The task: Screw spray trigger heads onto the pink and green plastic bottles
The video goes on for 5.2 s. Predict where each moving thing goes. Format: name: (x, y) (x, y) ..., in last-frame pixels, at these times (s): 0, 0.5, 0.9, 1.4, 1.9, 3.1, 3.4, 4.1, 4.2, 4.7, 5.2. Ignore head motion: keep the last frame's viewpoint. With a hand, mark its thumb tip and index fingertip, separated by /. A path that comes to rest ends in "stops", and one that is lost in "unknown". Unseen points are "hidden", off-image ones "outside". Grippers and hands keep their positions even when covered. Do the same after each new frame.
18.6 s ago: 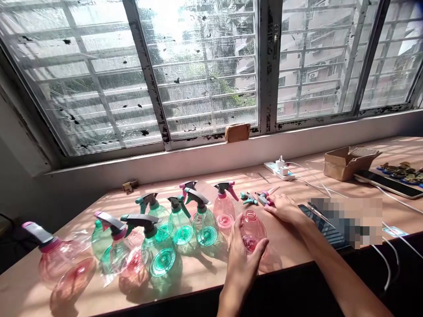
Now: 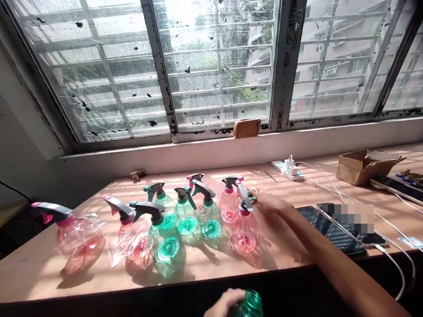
green plastic bottle: hidden hidden (205, 235) (214, 246) (220, 250) (226, 257) stops
green and gray spray trigger head: (252, 196) (264, 202) (272, 205) (328, 208) (313, 211) (257, 238) (263, 234) (269, 246) (265, 245) (260, 227) (263, 232)

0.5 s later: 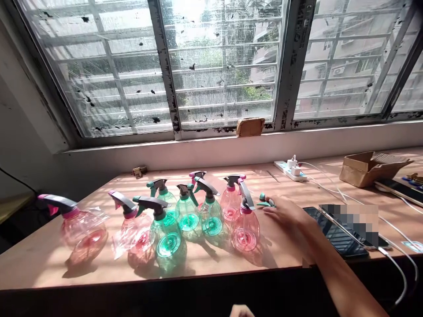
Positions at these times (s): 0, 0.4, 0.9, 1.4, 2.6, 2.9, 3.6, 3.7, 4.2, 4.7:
green plastic bottle: hidden (207, 232) (216, 243) (221, 248) (227, 255) stops
green and gray spray trigger head: (266, 202) (274, 205) (332, 210) (317, 212) (259, 237) (265, 233) (271, 245) (267, 244) (262, 227) (265, 231)
right hand: (265, 206)/(265, 205) (274, 206)/(276, 204) (345, 214)/(338, 187) (317, 212)/(308, 193) (271, 244)/(251, 241) (265, 234)/(252, 224) (276, 243)/(255, 233) (277, 246)/(258, 237) (273, 235)/(254, 198) (281, 231)/(258, 217)

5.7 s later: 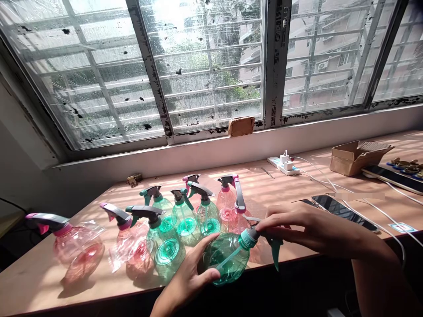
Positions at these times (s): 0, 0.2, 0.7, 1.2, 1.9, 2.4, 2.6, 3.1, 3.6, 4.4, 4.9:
green and gray spray trigger head: (263, 235) (267, 238) (253, 235) (255, 224) (257, 232) (263, 235) (266, 238) (268, 240) (255, 227) (257, 228) (259, 231)
right hand: (269, 238)/(253, 240) (272, 232)/(250, 232) (268, 239)/(255, 237) (265, 233)/(244, 219) (266, 236)/(254, 229) (264, 234)/(247, 220) (267, 231)/(248, 226) (269, 238)/(247, 222) (261, 241)/(266, 239) (269, 223)/(247, 200) (265, 242)/(246, 205)

